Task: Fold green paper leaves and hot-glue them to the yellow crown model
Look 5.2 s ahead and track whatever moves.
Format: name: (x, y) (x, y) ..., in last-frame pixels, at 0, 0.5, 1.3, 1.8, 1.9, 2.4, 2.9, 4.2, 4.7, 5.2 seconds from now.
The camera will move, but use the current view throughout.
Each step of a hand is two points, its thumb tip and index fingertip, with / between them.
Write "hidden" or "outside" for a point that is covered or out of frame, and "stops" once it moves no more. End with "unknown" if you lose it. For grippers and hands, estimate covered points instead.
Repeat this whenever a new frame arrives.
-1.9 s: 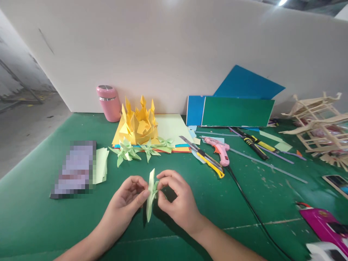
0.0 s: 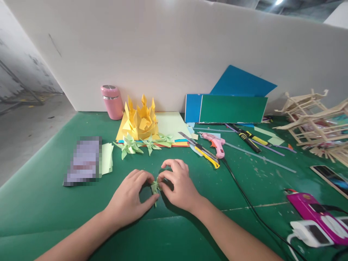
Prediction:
green folded paper leaf: (156, 188) (155, 187) (159, 187) (157, 186) (156, 187) (156, 192) (152, 179) (148, 173) stops
pink hot glue gun: (216, 143) (216, 143) (216, 143) (216, 143) (216, 143) (215, 140) (208, 134) (190, 133) (201, 138) (181, 164)
light blue paper scrap: (196, 149) (196, 149) (196, 149) (196, 149) (196, 149) (196, 149) hidden (174, 147) (183, 140) (181, 138)
left hand: (154, 192)/(153, 186) (153, 184)/(155, 188) (155, 185)/(153, 187) (152, 187)/(156, 188) (152, 188)/(156, 186) (154, 189)/(157, 193) (153, 180)/(151, 183) (152, 173)/(148, 172) (151, 175)/(148, 171) (150, 174)/(146, 169)
right hand: (163, 182)/(160, 184) (161, 181)/(158, 185) (159, 184)/(159, 186) (172, 162)/(174, 163) (204, 141)/(203, 143) (216, 147)/(215, 147) (199, 151)/(202, 150) (187, 145)/(186, 142) (194, 151)/(194, 147) (178, 174)/(172, 171)

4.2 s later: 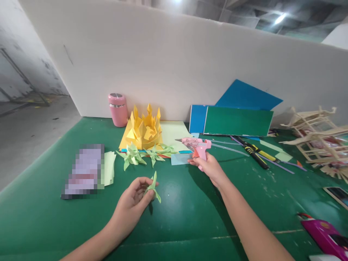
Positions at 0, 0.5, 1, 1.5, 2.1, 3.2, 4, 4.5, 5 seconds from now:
pink hot glue gun: (198, 146) (210, 153) (191, 182) (187, 189) (190, 187) (195, 170) (192, 174) (195, 175) (198, 169)
light blue paper scrap: (180, 159) (190, 153) (189, 150) stops
left hand: (157, 189)/(152, 187) (156, 191)/(152, 185) (155, 190)/(151, 183) (155, 190)/(147, 185) (155, 192)/(151, 183) (154, 190)/(149, 187) (161, 197)/(155, 192) (159, 197)/(159, 187) (157, 197)/(158, 187)
right hand: (193, 158)/(192, 154) (202, 165)/(201, 160) (185, 192)/(177, 186) (184, 200)/(175, 192) (185, 197)/(179, 197) (196, 175)/(200, 184) (192, 180)/(201, 190) (195, 183)/(196, 181) (197, 175)/(202, 174)

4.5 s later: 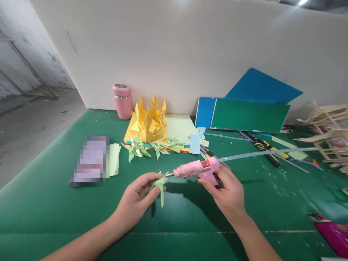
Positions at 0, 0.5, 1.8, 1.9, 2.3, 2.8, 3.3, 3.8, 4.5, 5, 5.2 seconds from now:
green folded paper leaf: (160, 184) (160, 184) (164, 193) (163, 192) (162, 191) (164, 191) (164, 192) (163, 193) (164, 191) stops
pink hot glue gun: (201, 169) (204, 162) (206, 168) stops
left hand: (163, 189)/(163, 179) (161, 189)/(162, 180) (162, 195)/(168, 190) (163, 193)/(168, 189) (163, 191)/(167, 191) (163, 191)/(169, 191) (163, 191)/(167, 191) (164, 195)/(168, 191) (162, 189)/(163, 187) stops
right hand: (200, 177)/(202, 175) (202, 169)/(208, 168) (174, 204)/(168, 181) (176, 203)/(168, 185) (174, 198)/(170, 192) (172, 192)/(168, 194) (171, 191)/(169, 195) (170, 191)/(170, 198) (169, 196)/(167, 193) (170, 194)/(168, 194) (171, 193)/(168, 194)

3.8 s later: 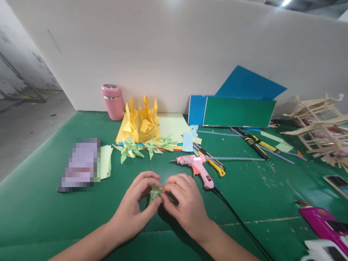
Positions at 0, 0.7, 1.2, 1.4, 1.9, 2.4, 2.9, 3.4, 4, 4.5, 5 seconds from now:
left hand: (157, 196)/(161, 191) (155, 189)/(156, 188) (157, 188)/(156, 186) (159, 189)/(156, 186) (162, 193)/(160, 184) (162, 191)/(162, 184) (162, 197)/(161, 192) (160, 198)/(160, 191) (158, 200)/(162, 191) (155, 196)/(158, 184) (158, 197)/(160, 186)

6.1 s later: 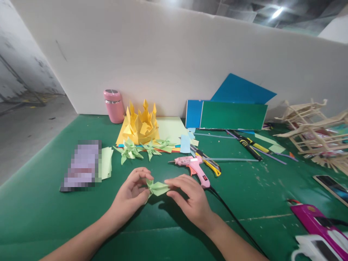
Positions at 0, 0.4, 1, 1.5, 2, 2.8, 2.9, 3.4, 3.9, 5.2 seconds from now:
green folded paper leaf: (156, 188) (157, 188) (157, 194) (157, 201) (160, 208) (159, 204) (159, 203) (156, 206) (150, 204) (154, 197)
left hand: (155, 191)/(152, 182) (158, 194)/(155, 186) (158, 194)/(159, 194) (157, 195)/(160, 198) (157, 200)/(162, 208) (155, 193)/(158, 194) (152, 193)/(156, 194) (151, 191)/(156, 194) (151, 190)/(155, 195) (154, 181)/(157, 189)
right hand: (169, 190)/(164, 185) (170, 187)/(168, 180) (172, 194)/(167, 196) (171, 195)/(167, 199) (170, 196)/(165, 199) (164, 189)/(160, 195) (163, 188)/(160, 194) (163, 186)/(159, 190) (162, 186)/(156, 195) (167, 178)/(164, 185)

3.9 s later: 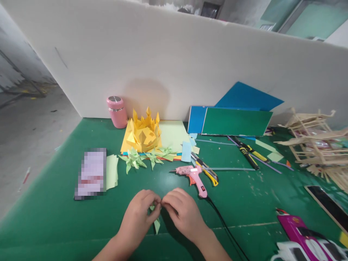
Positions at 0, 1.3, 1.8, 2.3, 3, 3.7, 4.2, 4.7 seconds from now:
green folded paper leaf: (156, 217) (160, 213) (161, 201) (158, 206) (166, 185) (185, 176) (187, 177) (164, 160)
green paper leaf cluster: (133, 160) (133, 160) (133, 160) (133, 160) (136, 159) (139, 209) stops
green folded paper leaf: (166, 152) (166, 152) (166, 152) (166, 152) (166, 152) (169, 153) (156, 164) (152, 202)
left hand: (156, 202)/(160, 207) (160, 197)/(162, 204) (159, 195)/(160, 201) (158, 193)/(159, 201) (143, 165)/(143, 155) (164, 166)/(171, 158) (153, 177)/(158, 172) (146, 206)/(151, 201)
right hand: (166, 200)/(161, 208) (171, 195)/(168, 202) (169, 194)/(165, 203) (169, 192)/(165, 201) (179, 184)/(177, 188) (198, 179)/(197, 180) (199, 181)/(199, 182) (178, 165)/(179, 151)

